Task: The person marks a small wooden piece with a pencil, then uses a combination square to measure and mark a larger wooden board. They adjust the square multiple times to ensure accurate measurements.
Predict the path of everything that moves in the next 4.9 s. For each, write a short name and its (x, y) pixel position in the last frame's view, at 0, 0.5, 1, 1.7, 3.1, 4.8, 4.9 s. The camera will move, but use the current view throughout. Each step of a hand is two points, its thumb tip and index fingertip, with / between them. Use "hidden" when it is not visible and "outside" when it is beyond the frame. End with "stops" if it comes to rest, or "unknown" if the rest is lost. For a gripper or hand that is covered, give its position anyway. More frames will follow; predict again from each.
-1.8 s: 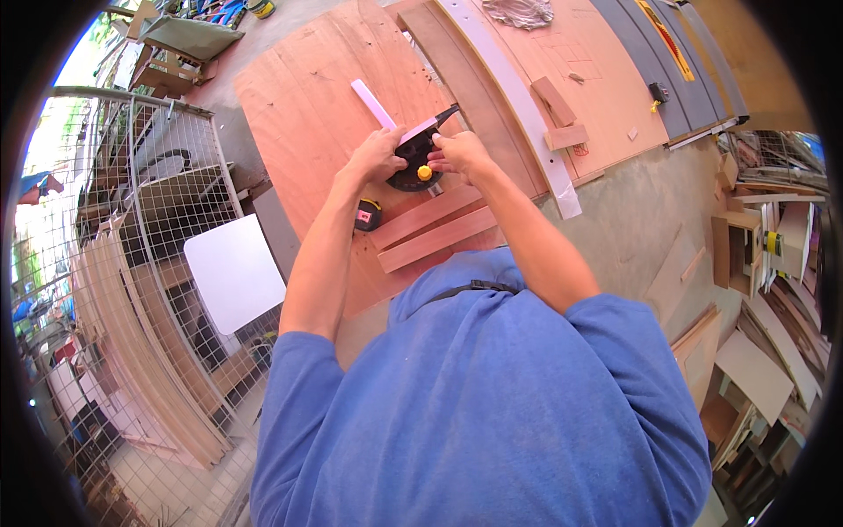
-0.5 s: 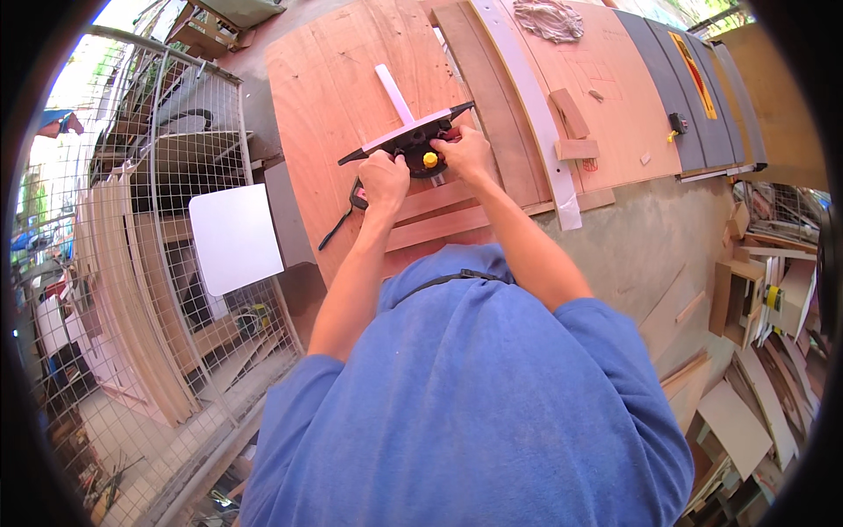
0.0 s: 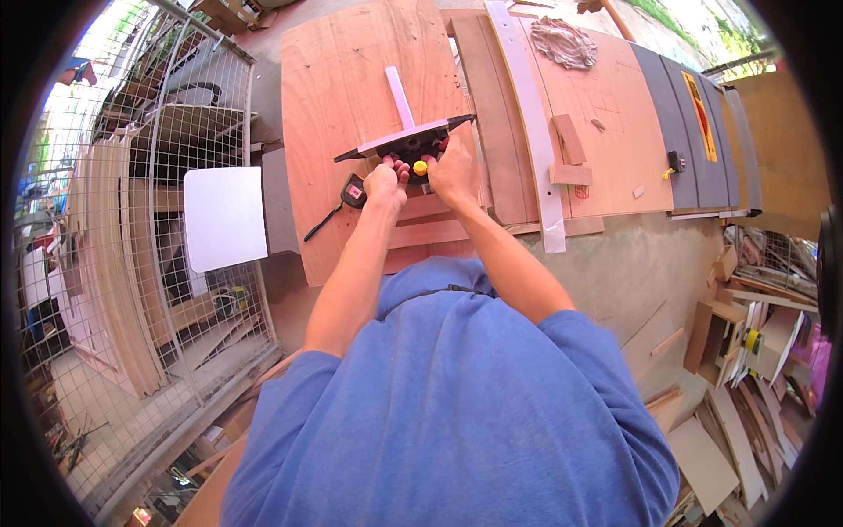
left hand: (384, 153)/(392, 156) (391, 162)/(394, 156) (389, 162)/(393, 159) (390, 163)/(392, 156) (382, 151)/(391, 159) (358, 129)/(364, 133) (358, 131)/(363, 131)
right hand: (427, 155)/(445, 145) (427, 158)/(443, 141) (425, 160)/(443, 143) (421, 162)/(441, 144) (422, 160)/(443, 143) (453, 116)/(450, 122) (448, 107)/(447, 118)

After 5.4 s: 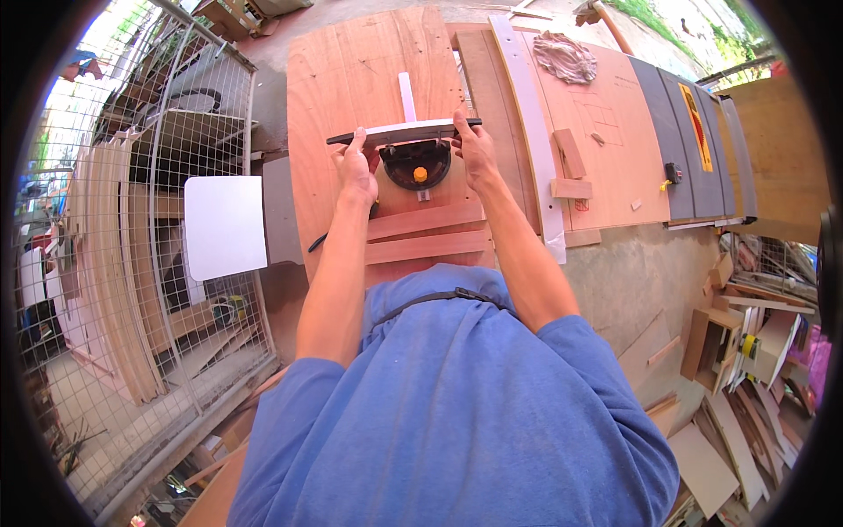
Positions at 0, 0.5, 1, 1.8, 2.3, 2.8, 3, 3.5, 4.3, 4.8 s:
aluminium miter gauge fence: (407, 132) (440, 97) (407, 112) (407, 137) (407, 141) (411, 143) (410, 143) (421, 142) (431, 145) (432, 145)
left hand: (356, 130)/(364, 135) (388, 119)/(414, 137) (330, 122)/(341, 132) (374, 135)/(361, 144) (389, 146)/(373, 145) (397, 148)/(372, 149) (389, 146)/(374, 145) (387, 147)/(389, 145) (416, 149)/(416, 145) (417, 149)/(417, 146)
right hand: (455, 113)/(452, 125) (441, 128)/(433, 113) (444, 109)/(435, 103) (437, 134)/(422, 130) (446, 137)/(425, 131) (446, 148)/(425, 134) (449, 146)/(426, 134) (468, 140)/(472, 131) (445, 160)/(450, 160) (449, 160)/(448, 170)

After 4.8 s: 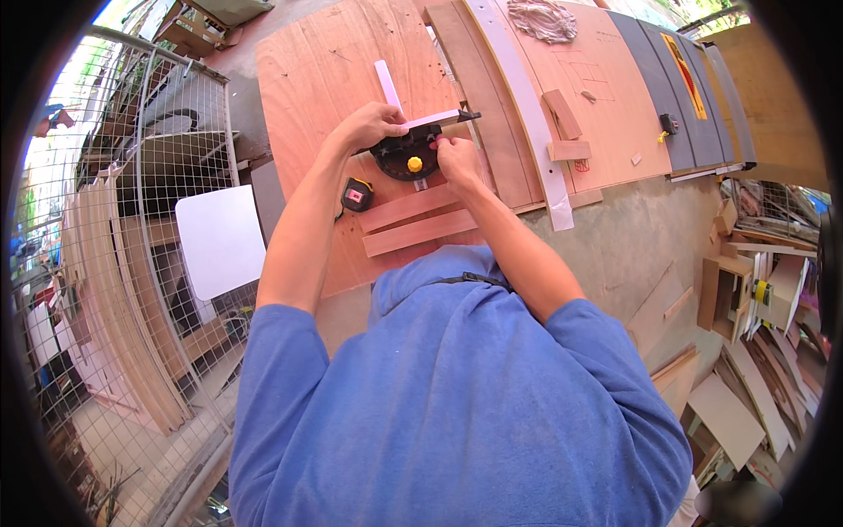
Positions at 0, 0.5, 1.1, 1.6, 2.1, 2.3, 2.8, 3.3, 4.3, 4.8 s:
left hand: (401, 131)/(401, 128) (403, 132)/(403, 130) (402, 131)/(402, 128) (387, 129)/(384, 132) (390, 128)/(389, 131) (380, 135)/(387, 134) (370, 139)/(374, 137) (395, 131)/(397, 123) (393, 138)/(396, 125) (392, 139)/(395, 126)
right hand: (437, 138)/(437, 147) (431, 134)/(436, 143) (431, 135)/(430, 144) (426, 141)/(434, 144) (427, 144)/(437, 142) (432, 142)/(456, 125) (428, 149)/(463, 109) stops

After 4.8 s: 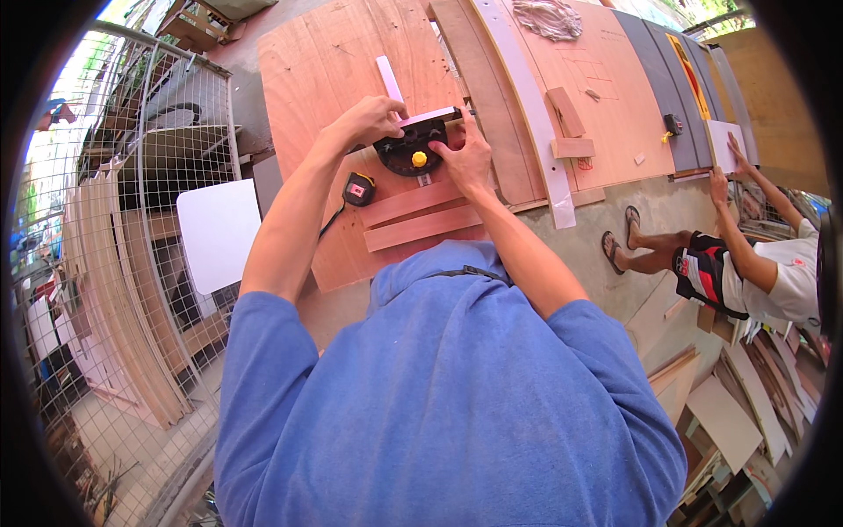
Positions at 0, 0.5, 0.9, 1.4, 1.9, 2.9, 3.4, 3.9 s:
left hand: (397, 132)/(400, 120) (407, 132)/(402, 119) (409, 131)/(403, 121) (409, 132)/(403, 122) (410, 131)/(405, 122) (409, 133)/(405, 124) (416, 133)/(414, 121) (427, 138)/(419, 124)
right hand: (431, 145)/(467, 108) (435, 140)/(468, 123) (434, 138)/(443, 135) (436, 131)/(440, 135) (439, 130)/(438, 140) (441, 135)/(438, 144) (441, 131)/(446, 132) (442, 135)/(444, 135)

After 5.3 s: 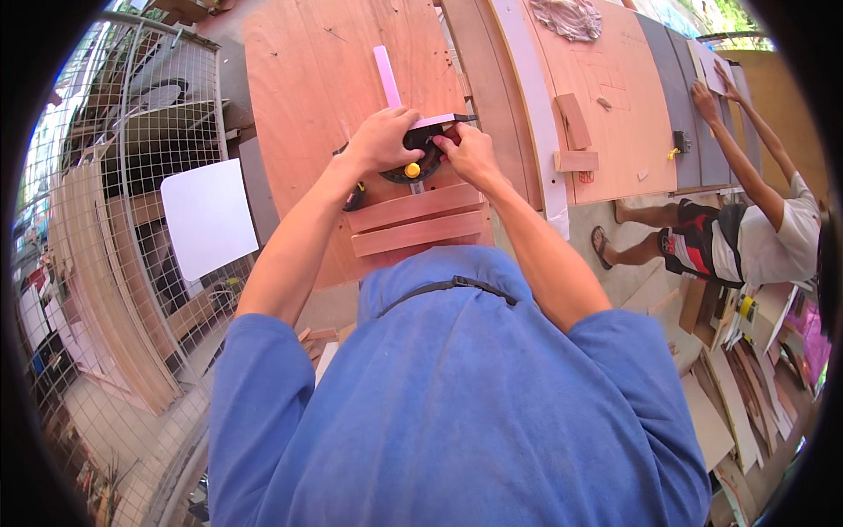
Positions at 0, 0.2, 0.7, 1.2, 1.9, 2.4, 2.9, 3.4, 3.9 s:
left hand: (418, 146)/(413, 120) (372, 127)/(366, 107) (378, 146)/(383, 158) (383, 143)/(387, 146) (382, 145)/(375, 145) (382, 146)/(377, 146) (377, 143)/(382, 144) (380, 146)/(385, 148) (376, 149)/(375, 152)
right hand: (436, 139)/(444, 139) (438, 137)/(448, 127) (407, 137)/(403, 118) stops

